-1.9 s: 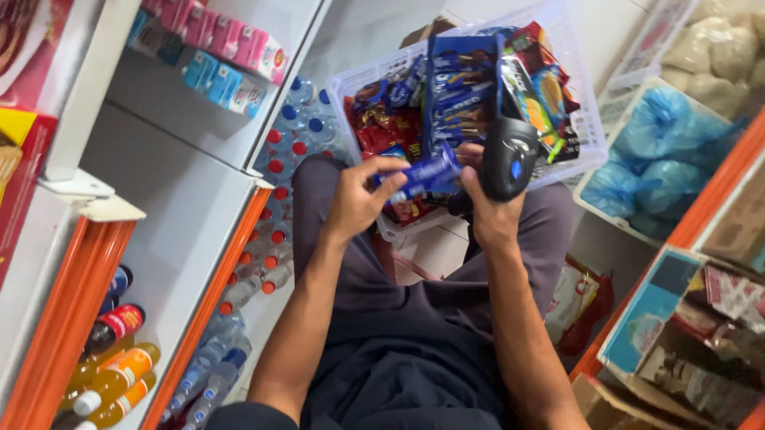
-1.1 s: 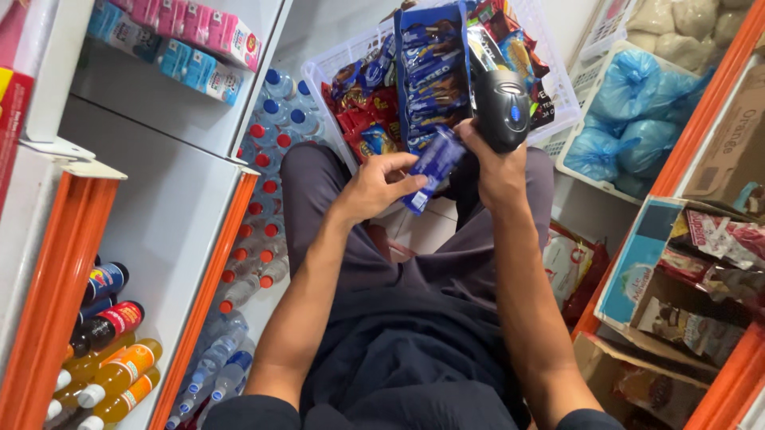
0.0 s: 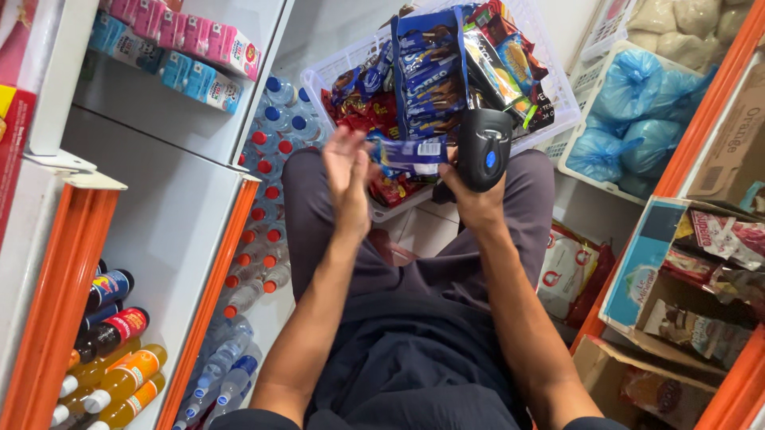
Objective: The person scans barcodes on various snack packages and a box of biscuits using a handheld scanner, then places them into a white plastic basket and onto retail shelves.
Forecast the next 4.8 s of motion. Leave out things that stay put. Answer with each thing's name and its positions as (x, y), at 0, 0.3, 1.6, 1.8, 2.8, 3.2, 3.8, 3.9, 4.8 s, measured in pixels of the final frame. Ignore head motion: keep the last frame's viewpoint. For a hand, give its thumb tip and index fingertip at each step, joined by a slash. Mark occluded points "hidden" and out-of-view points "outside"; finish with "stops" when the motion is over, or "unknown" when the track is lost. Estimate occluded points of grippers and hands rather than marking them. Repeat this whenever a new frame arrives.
black handheld barcode scanner: (483, 149) (474, 148) (428, 185) (441, 168) (445, 178) (429, 184) (495, 126) (498, 128) (508, 135)
blue Oreo display box: (430, 76) (430, 76) (430, 76) (430, 76) (430, 76) (430, 76) (430, 89) (430, 88) (434, 97)
blue Oreo snack pack: (410, 154) (424, 175) (393, 141) (391, 154) (409, 136) (408, 130) (432, 130) (449, 122) hidden
left hand: (370, 154)/(356, 130) (419, 167)/(421, 148) (365, 149)/(368, 151) (360, 157)/(366, 160) (379, 161)/(383, 158) (379, 156)/(383, 156) (428, 128)/(423, 130) (462, 143)/(445, 133) (385, 108)/(376, 93)
right hand: (440, 168)/(448, 158) (440, 178)/(443, 165) (403, 197)/(402, 177) (416, 177)/(417, 149) (419, 205)/(425, 195) (406, 212)/(411, 203) (463, 145)/(481, 133) (467, 147)/(479, 138) (475, 149)/(489, 140)

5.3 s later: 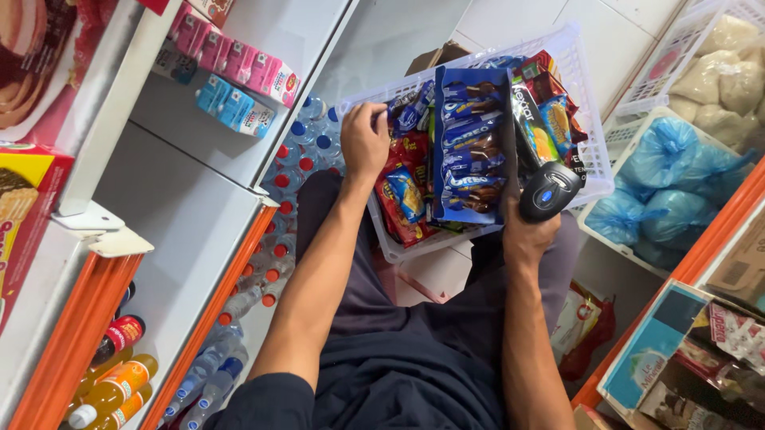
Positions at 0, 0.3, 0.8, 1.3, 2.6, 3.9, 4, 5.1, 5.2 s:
black handheld barcode scanner: (549, 192) (547, 202) (517, 207) (535, 205) (534, 201) (532, 190) (531, 189) (432, 185) (399, 179)
blue Oreo display box: (472, 146) (469, 147) (461, 138) (461, 138) (462, 145) (453, 147) (452, 145) (379, 137) (368, 135)
blue Oreo snack pack: (385, 117) (388, 142) (427, 215) (443, 208) (466, 177) hidden hidden hidden hidden
left hand: (383, 112)/(381, 109) (351, 141)/(352, 140) (389, 195)/(392, 192) (397, 200)/(399, 197) (438, 178)/(433, 179) (439, 137)/(460, 125) (443, 142)/(459, 139) (350, 196)/(331, 160) (333, 200)/(313, 158)
right hand: (511, 197)/(530, 193) (507, 198)/(527, 197) (470, 216)/(480, 211) (493, 212)/(510, 202) (493, 207)/(509, 204) (496, 196)/(512, 193) (495, 196)/(510, 193) (408, 189)/(425, 187) (384, 192)/(401, 181)

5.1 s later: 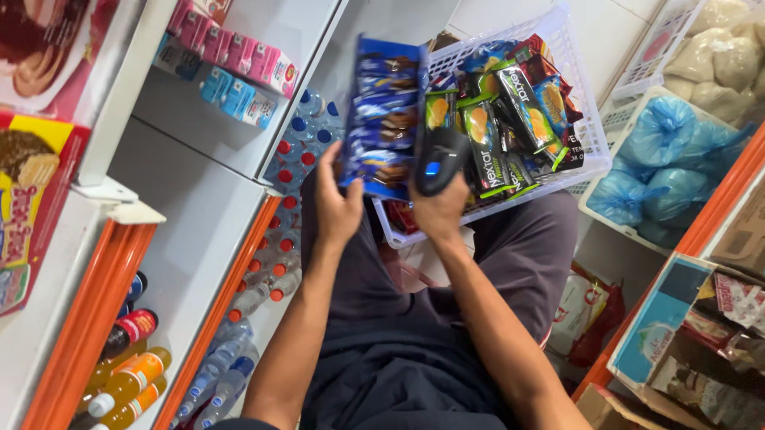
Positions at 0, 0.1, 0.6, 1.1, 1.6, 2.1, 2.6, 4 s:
black handheld barcode scanner: (440, 161) (406, 156) (504, 152) (493, 156) (506, 151) (523, 169) (526, 189) (476, 209)
blue Oreo display box: (385, 117) (374, 116) stops
blue Oreo snack pack: hidden hidden hidden (414, 94) (439, 124) (450, 190) (437, 194) (419, 168)
left hand: (359, 176)/(340, 141) (343, 180)/(322, 140) (455, 144)/(448, 124) (431, 115)/(405, 107) (440, 155)/(440, 139) (439, 214)/(435, 201) (393, 200)/(391, 204) (378, 178)/(382, 176)
right hand: (416, 167)/(432, 164) (392, 170)/(408, 159) (472, 160)/(472, 154) (465, 166)/(466, 161) (474, 161)/(477, 155) (484, 177)/(498, 170) (484, 190)/(498, 183) (450, 220)/(450, 209)

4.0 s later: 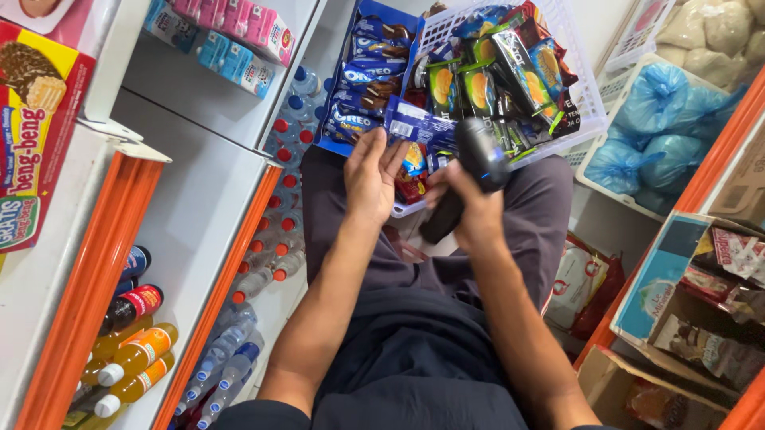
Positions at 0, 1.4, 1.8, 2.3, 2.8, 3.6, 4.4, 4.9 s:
black handheld barcode scanner: (479, 158) (445, 118) (433, 87) (438, 84) (480, 105) (527, 118) (524, 120) (521, 116)
blue Oreo snack pack: (421, 125) (364, 99) (390, 66) (396, 52) hidden hidden hidden hidden
blue Oreo snack pack: hidden hidden hidden hidden (443, 43) (440, 67) (443, 71) (492, 86)
left hand: (380, 137)/(384, 136) (361, 119)/(359, 114) (413, 70)/(400, 38) (396, 48)/(406, 25) (445, 80)/(445, 64) (439, 77)/(435, 59) (448, 78)/(439, 66) (475, 117)/(477, 111)
right hand: (454, 169)/(453, 161) (414, 132)/(416, 117) (398, 102)/(408, 94) (404, 101)/(412, 85) (448, 116)/(446, 116) (502, 122)/(503, 119) (500, 122)/(499, 121) (508, 118)/(500, 117)

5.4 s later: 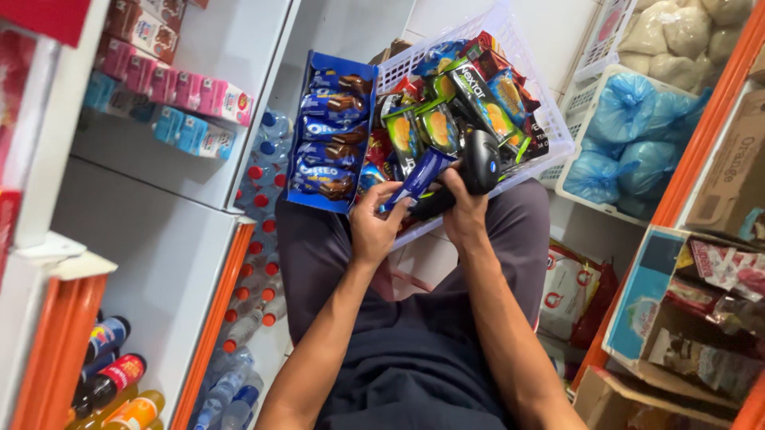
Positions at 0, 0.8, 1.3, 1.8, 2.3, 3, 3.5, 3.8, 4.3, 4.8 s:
black handheld barcode scanner: (479, 162) (480, 182) (463, 189) (470, 189) (471, 187) (386, 259) (422, 188) (394, 156) (395, 146) (377, 151)
blue Oreo snack pack: (417, 180) (402, 203) (402, 233) (393, 221) (390, 222) (368, 188) (306, 195) (339, 155) (332, 144) hidden
left hand: (410, 201)/(402, 183) (370, 218)/(350, 191) (374, 245)/(370, 246) (355, 240)/(352, 217) (354, 230)/(361, 228) (339, 216)/(346, 209) (296, 206)/(293, 207) (349, 162)/(340, 151) (308, 144)/(323, 125) (331, 161)/(324, 121)
right hand: (448, 172)/(455, 163) (444, 200)/(456, 186) (447, 201)/(441, 190) (426, 214)/(441, 194) (430, 207)/(439, 193) (366, 291)/(372, 275) (396, 209)/(404, 204) (365, 167)/(372, 165) (370, 172)/(375, 161) (344, 166)/(357, 167)

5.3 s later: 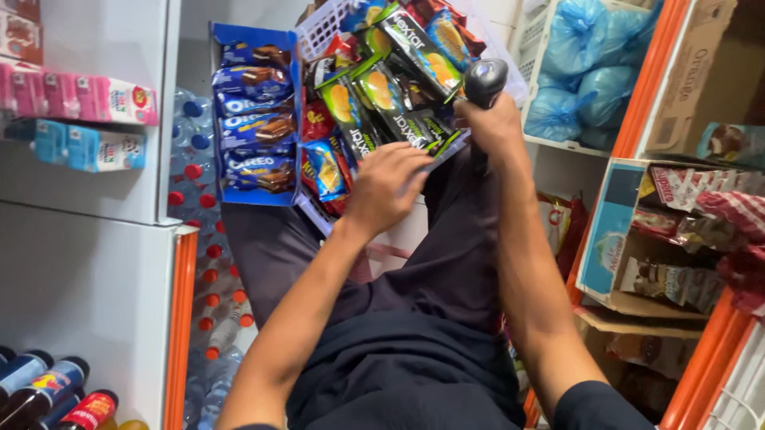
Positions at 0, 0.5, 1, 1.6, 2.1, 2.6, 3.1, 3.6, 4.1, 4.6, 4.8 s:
black handheld barcode scanner: (484, 86) (510, 76) (510, 75) (513, 79) (511, 82) (506, 79) (399, 91) (410, 82) (385, 114) (417, 107) (426, 116)
light blue and yellow snack pack: hidden (446, 116) (429, 123) (429, 113) (409, 118) (420, 13) stops
black and green Nextar pack: (392, 107) (394, 111) (373, 101) (378, 98) (378, 98) (374, 104) (357, 82) (364, 79) stops
black and green Nextar pack: (348, 119) (354, 104) (336, 103) (337, 93) (337, 93) (334, 92) (343, 122) stops
left hand: (422, 177)/(427, 161) (439, 159)/(435, 132) (413, 152)/(400, 147) (400, 111)/(394, 116) (372, 120)/(369, 123) (393, 139)/(355, 104) (417, 162)/(407, 136) (440, 184)/(430, 153) (421, 205)/(417, 185) (376, 180)/(367, 163) (347, 184)/(350, 169)
right hand: (457, 103)/(461, 105) (494, 80)/(487, 78) (498, 83)/(487, 72) (501, 83)/(492, 85) (499, 86)/(491, 86) (497, 81)/(484, 89) (389, 122)/(406, 90) (392, 105)/(408, 81) (381, 149)/(400, 109) (394, 132)/(413, 106) (397, 148)/(398, 132)

